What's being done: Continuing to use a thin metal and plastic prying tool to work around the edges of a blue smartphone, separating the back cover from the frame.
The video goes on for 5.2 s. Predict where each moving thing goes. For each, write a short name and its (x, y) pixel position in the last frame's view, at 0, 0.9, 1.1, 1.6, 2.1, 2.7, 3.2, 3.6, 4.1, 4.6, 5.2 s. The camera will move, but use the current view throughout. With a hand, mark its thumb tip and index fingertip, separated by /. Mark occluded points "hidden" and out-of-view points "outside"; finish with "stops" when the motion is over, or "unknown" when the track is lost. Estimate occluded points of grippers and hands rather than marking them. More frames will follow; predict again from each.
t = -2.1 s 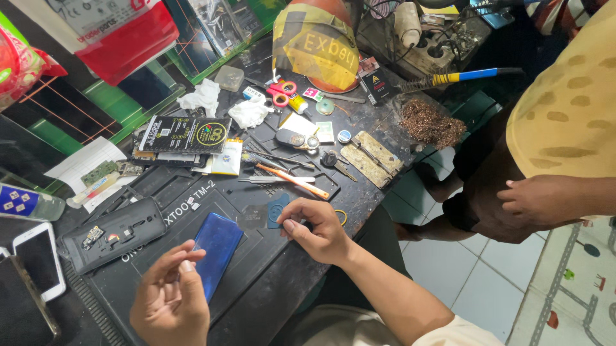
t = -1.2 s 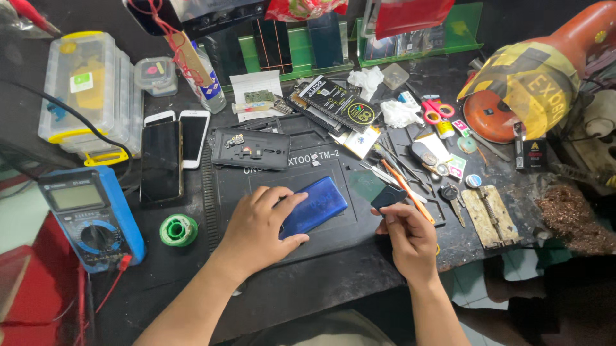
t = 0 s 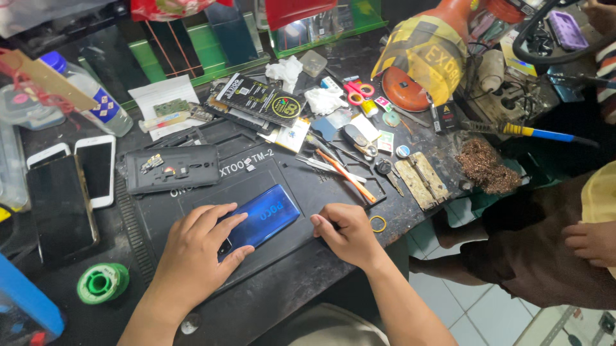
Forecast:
blue smartphone: (255, 222) (253, 221) (251, 220) (248, 218) (229, 215) (220, 213) (257, 219) stops
flat metal prying tool with dark blue grip: (332, 124) (332, 124) (332, 124) (332, 124) (332, 124) (332, 124) (332, 124) (332, 124) (327, 127) (363, 145) (281, 208)
left hand: (249, 248)/(244, 216) (239, 245)/(237, 214) (235, 243)/(234, 211) (227, 227)/(225, 205) (207, 224)/(205, 202) (200, 208)/(200, 192) (219, 215)/(220, 204) (232, 225)/(236, 208) (239, 237)/(240, 215) (278, 241)/(266, 206) (267, 222)/(266, 215)
right hand: (314, 216)/(320, 234) (311, 218)/(320, 226) (312, 219)/(320, 225) (314, 221)/(322, 227) (315, 224)/(323, 229) (321, 232)/(324, 234) (326, 226)/(328, 229) (355, 122)/(353, 119) (342, 119)/(337, 118) (361, 153)/(360, 154) (326, 222)/(336, 230)

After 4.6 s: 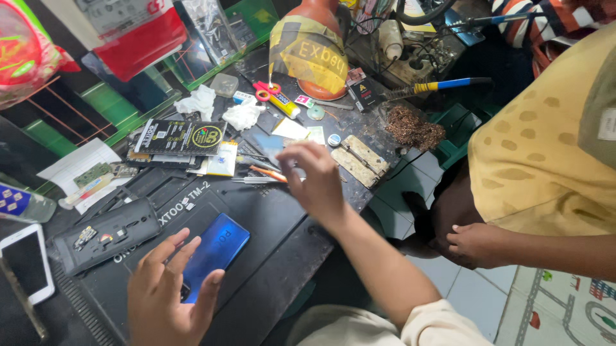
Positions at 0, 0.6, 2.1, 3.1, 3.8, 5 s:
flat metal prying tool with dark blue grip: (273, 150) (229, 233) (240, 242) stops
left hand: (219, 269)/(196, 240) (220, 251)/(217, 244) (223, 255)/(224, 255) (222, 239)/(225, 233) (222, 249)/(229, 232) (225, 245)/(232, 229)
right hand: (279, 157)/(278, 159) (261, 235)/(275, 238) (255, 226)/(258, 223) (254, 236)/(251, 233) (261, 232)/(256, 235) (261, 233)/(253, 230)

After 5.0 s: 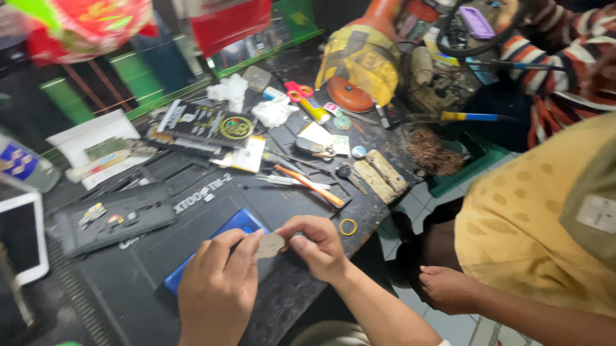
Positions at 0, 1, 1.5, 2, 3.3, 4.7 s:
left hand: (251, 247)/(262, 231) (248, 249)/(254, 234) (253, 245)/(259, 233) (256, 249)/(257, 234) (243, 241)/(235, 238) (257, 246)/(249, 244)
right hand: (291, 240)/(279, 235) (286, 242)/(271, 238) (284, 240)/(272, 234) (288, 241)/(279, 239) (297, 231)/(287, 228) (279, 230)/(277, 227)

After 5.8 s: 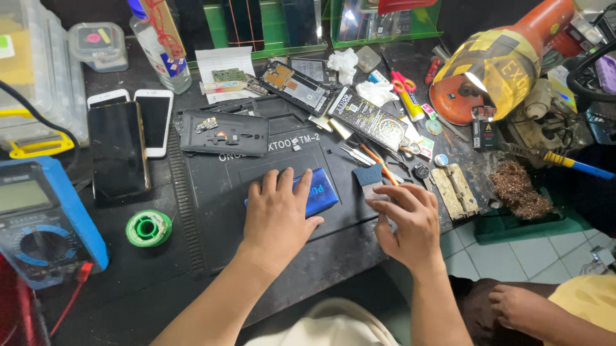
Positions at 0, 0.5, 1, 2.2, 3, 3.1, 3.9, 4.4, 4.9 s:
blue smartphone: (296, 196) (296, 195) (300, 194) (270, 182) (284, 188) (283, 190) (284, 195) stops
flat metal prying tool with dark blue grip: (372, 185) (366, 194) (366, 194) (372, 193) (358, 218) (354, 215) (363, 186) (368, 184) (368, 185)
flat black battery box with round logo: (368, 119) (360, 117) (340, 97) (313, 87) stops
left hand: (317, 221)/(306, 174) (310, 221)/(304, 170) (313, 215)/(310, 172) (268, 145)/(292, 150) (314, 176)/(286, 147) (314, 179)/(287, 149) (313, 194)/(294, 164) (315, 206)/(302, 168) (322, 205)/(304, 173)
right hand: (384, 208)/(371, 198) (371, 148)/(377, 107) (350, 126)/(360, 81) (370, 213)/(385, 189) (375, 206)/(369, 195) (370, 205)/(367, 195) (368, 208)/(380, 214) (370, 206)/(384, 217) (372, 205)/(385, 219)

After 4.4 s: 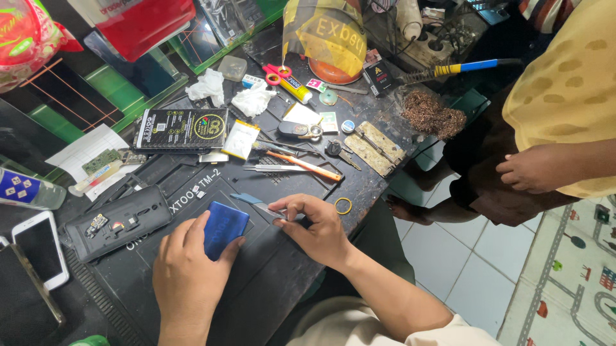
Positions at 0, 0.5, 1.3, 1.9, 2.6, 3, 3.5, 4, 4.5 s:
flat metal prying tool with dark blue grip: (257, 205) (256, 206) (253, 219) (258, 212) (273, 211) (275, 225) stops
right hand: (278, 220)/(295, 223) (279, 219)/(296, 225) (279, 219)/(297, 224) (282, 214)/(304, 225) (289, 220)/(289, 218) (284, 217)/(283, 219) stops

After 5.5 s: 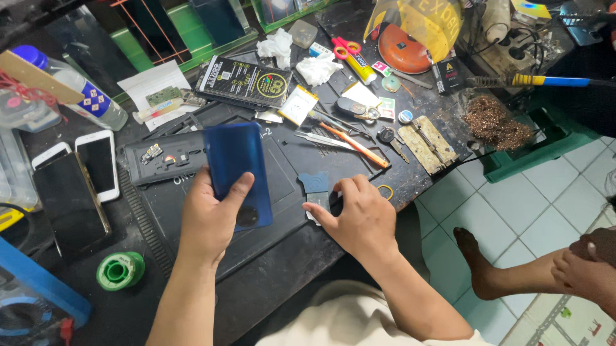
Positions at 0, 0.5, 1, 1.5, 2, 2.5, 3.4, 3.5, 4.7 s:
blue smartphone: (238, 176) (224, 171) (244, 183) (248, 208) (250, 220) (252, 229) (248, 230) (245, 229) (268, 209)
flat metal prying tool with dark blue grip: (316, 195) (342, 170) (355, 169) (353, 170) (332, 256) (303, 267) (309, 258) (320, 249) (324, 180)
left hand: (250, 175)/(237, 174) (230, 170)/(222, 166) (273, 200)/(252, 179) (281, 208)/(249, 202) (269, 224)/(241, 214) (259, 226)/(255, 227) (258, 224)/(268, 228) (255, 223)/(269, 225) (288, 217)/(287, 206)
right hand: (314, 206)/(341, 193) (332, 181)/(335, 178) (321, 194)/(322, 187) (310, 196)/(316, 195) (311, 220)/(321, 216) (302, 230)/(302, 228) (300, 227)/(303, 219) (304, 224)/(303, 215) (306, 197)/(311, 214)

